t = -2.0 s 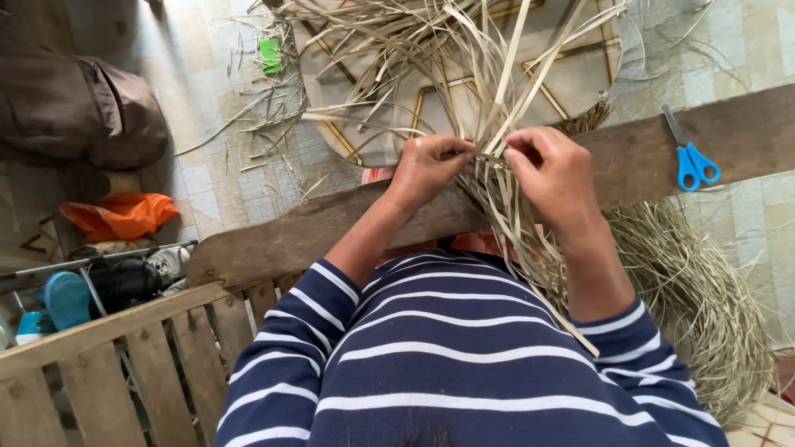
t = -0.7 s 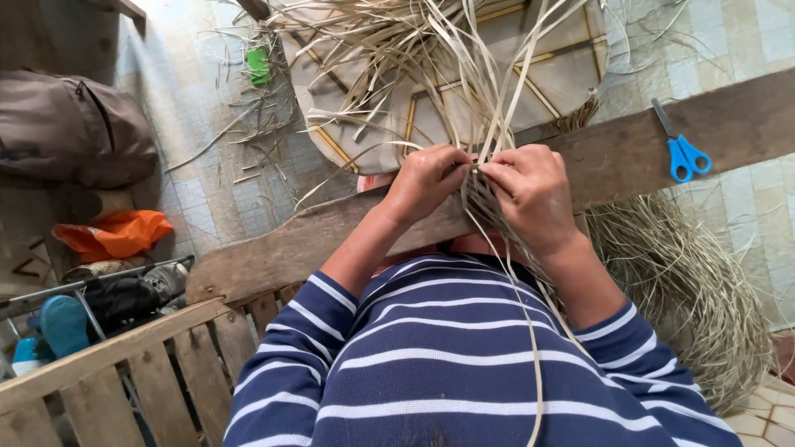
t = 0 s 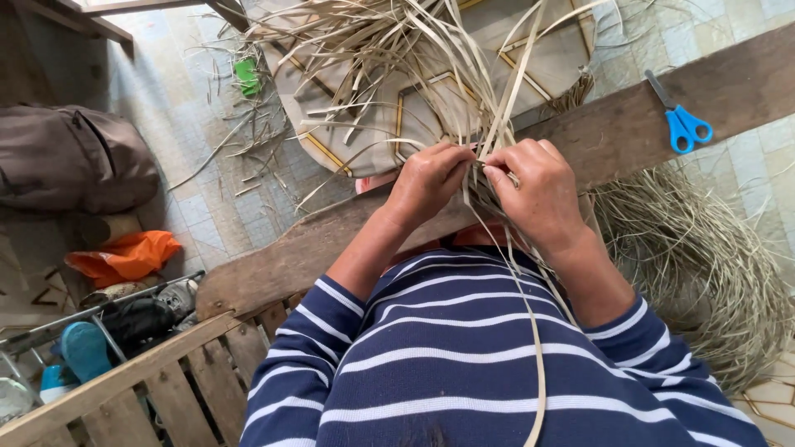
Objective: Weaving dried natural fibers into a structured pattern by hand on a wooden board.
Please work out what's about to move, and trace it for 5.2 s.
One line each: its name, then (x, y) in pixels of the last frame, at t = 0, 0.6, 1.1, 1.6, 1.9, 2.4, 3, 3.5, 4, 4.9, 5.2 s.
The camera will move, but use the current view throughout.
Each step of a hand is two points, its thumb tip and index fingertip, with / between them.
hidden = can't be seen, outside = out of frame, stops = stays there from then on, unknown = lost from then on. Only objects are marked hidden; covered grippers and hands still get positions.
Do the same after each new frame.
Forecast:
partly woven bunch of dried fiber strips: (479, 164) (487, 166) (488, 160) (492, 159) (495, 156) (506, 156) (505, 160) (501, 156) (501, 154) (507, 153) (509, 154)
left hand: (466, 164)/(475, 157) (473, 169)/(482, 165) (477, 166)/(482, 162) (481, 156)/(479, 153) (478, 158)/(488, 149) (485, 156)/(489, 148) (486, 163)/(490, 165) (494, 157)/(488, 160) (500, 161)/(490, 162) (486, 157)/(499, 144) (497, 159)/(500, 151)
right hand: (483, 168)/(490, 163) (484, 168)/(486, 171) (489, 154)/(494, 156) (491, 175)/(496, 169) (489, 190)/(491, 184) (575, 138)/(587, 132) (512, 161)/(508, 159) (507, 160)/(515, 147) (499, 152)/(509, 152) (504, 179)/(504, 164) (510, 182)/(517, 172)

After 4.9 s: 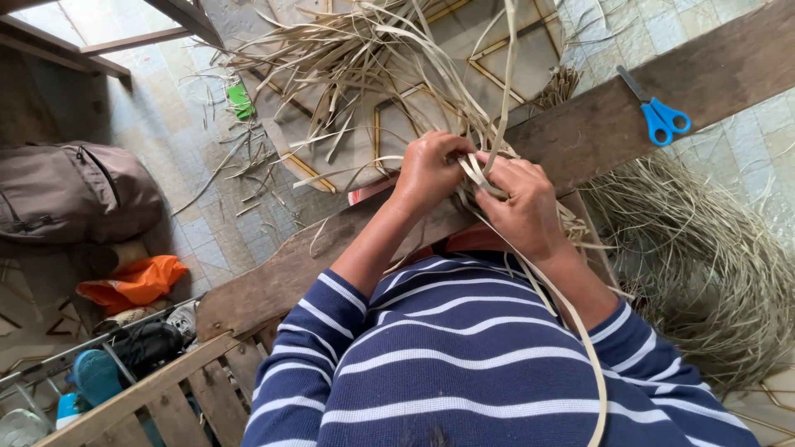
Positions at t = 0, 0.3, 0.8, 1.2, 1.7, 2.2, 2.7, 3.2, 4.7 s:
left hand: (460, 165)/(471, 151) (471, 166)/(473, 157) (474, 161)/(470, 160) (477, 157)/(465, 161) (477, 159)/(470, 159) (471, 160)/(460, 170) (484, 163)/(479, 155) (475, 155)/(472, 150) (472, 164)/(472, 161)
right hand: (476, 185)/(474, 171) (477, 189)/(484, 179) (500, 160)/(506, 158) (495, 173)/(504, 173) (489, 181)/(507, 180) (506, 168)/(516, 146) (493, 162)/(500, 160) (482, 184)/(490, 179) (490, 150)/(499, 143)

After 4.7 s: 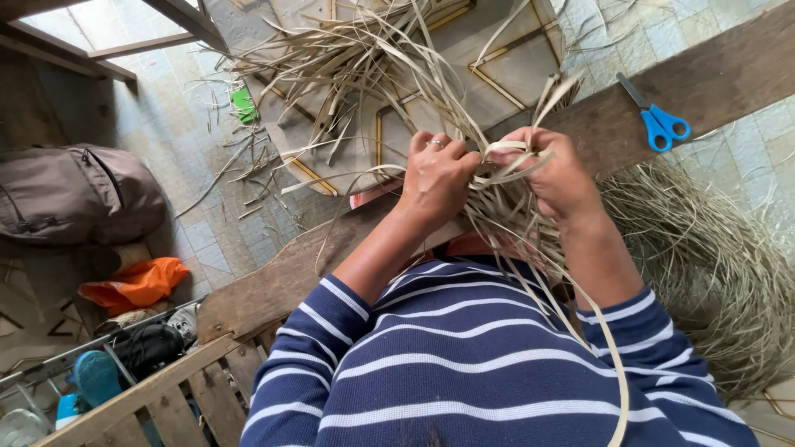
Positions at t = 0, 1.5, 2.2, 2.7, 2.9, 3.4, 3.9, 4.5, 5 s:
partly woven bunch of dried fiber strips: (484, 168) (478, 168) stops
left hand: (471, 168)/(471, 166) (472, 163)/(471, 159) (467, 162)/(460, 168) (471, 167)/(468, 164) (474, 167)/(468, 169) (462, 162)/(468, 150) (463, 167)/(459, 162) (466, 170)/(462, 169) (465, 168)/(460, 162)
right hand: (489, 155)/(498, 148) (477, 177)/(489, 159) (482, 186)/(504, 159) (476, 170)/(505, 163) (477, 160)/(497, 155) (474, 190)/(477, 173) (478, 179)/(491, 169) (492, 164)/(491, 136) (476, 165)/(483, 174)

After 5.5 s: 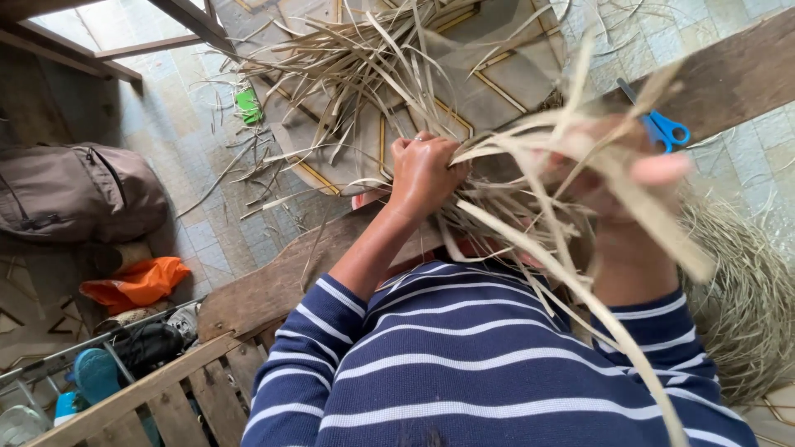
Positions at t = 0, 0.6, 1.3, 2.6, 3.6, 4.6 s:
partly woven bunch of dried fiber strips: (478, 174) (465, 166) (463, 172) (459, 172) (459, 189) (444, 184)
left hand: (466, 163)/(455, 171) (463, 153)/(460, 138) (419, 67)/(423, 69) (458, 152)/(466, 124) (396, 156)/(416, 145) (433, 203)/(437, 196)
right hand: (674, 171)/(564, 153) (453, 182)/(490, 119) (493, 205)/(484, 155) (484, 196)/(471, 151) (538, 242)/(532, 210) (446, 203)/(440, 189)

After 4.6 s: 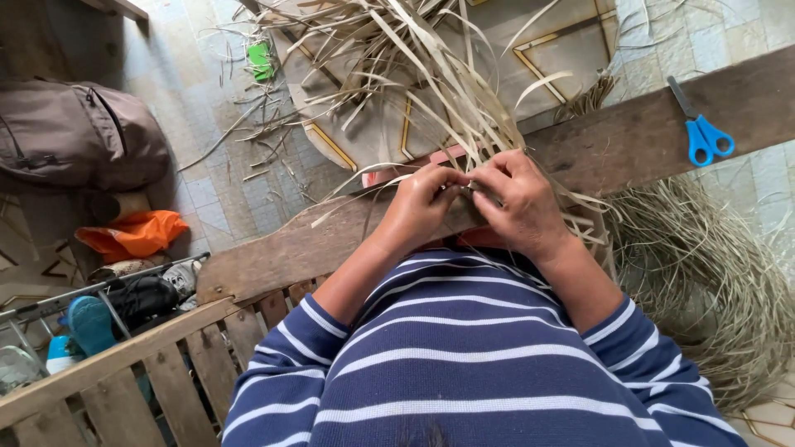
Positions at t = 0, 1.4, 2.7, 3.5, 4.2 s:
partly woven bunch of dried fiber strips: (475, 171) (483, 158) (515, 163) (507, 167) (503, 168)
left hand: (459, 191)/(465, 183) (468, 167)/(469, 165) (480, 182)/(488, 166) (476, 184)/(483, 167) (465, 187)/(469, 173)
right hand: (474, 192)/(470, 176) (483, 184)/(482, 149) (502, 207)/(498, 168) (512, 202)/(517, 156) (524, 193)/(523, 154)

